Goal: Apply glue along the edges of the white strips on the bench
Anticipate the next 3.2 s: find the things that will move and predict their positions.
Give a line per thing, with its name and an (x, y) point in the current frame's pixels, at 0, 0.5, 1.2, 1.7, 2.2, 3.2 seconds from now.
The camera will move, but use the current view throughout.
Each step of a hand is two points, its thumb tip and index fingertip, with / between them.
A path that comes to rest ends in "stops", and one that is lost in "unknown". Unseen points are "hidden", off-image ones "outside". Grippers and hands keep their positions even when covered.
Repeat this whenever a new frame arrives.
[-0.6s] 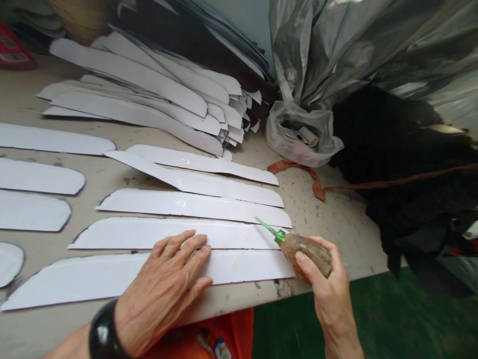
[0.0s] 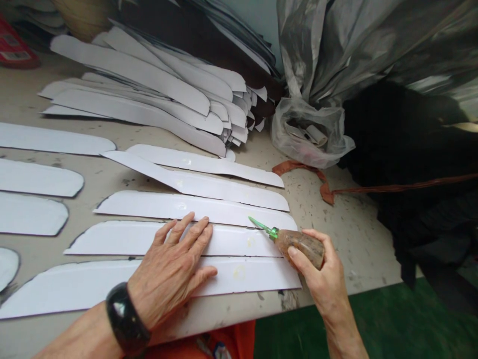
brownish glue bottle with green nozzle: (299, 246) (323, 266) (326, 327) outside (246, 308) (222, 232)
left hand: (212, 261)/(211, 230) (159, 264)/(179, 236) (53, 348)/(68, 334) outside (90, 346)/(118, 293) (155, 247)/(158, 221)
right hand: (292, 246)/(303, 234) (321, 259)/(325, 247) (351, 338)/(311, 287) outside/(259, 317) unknown

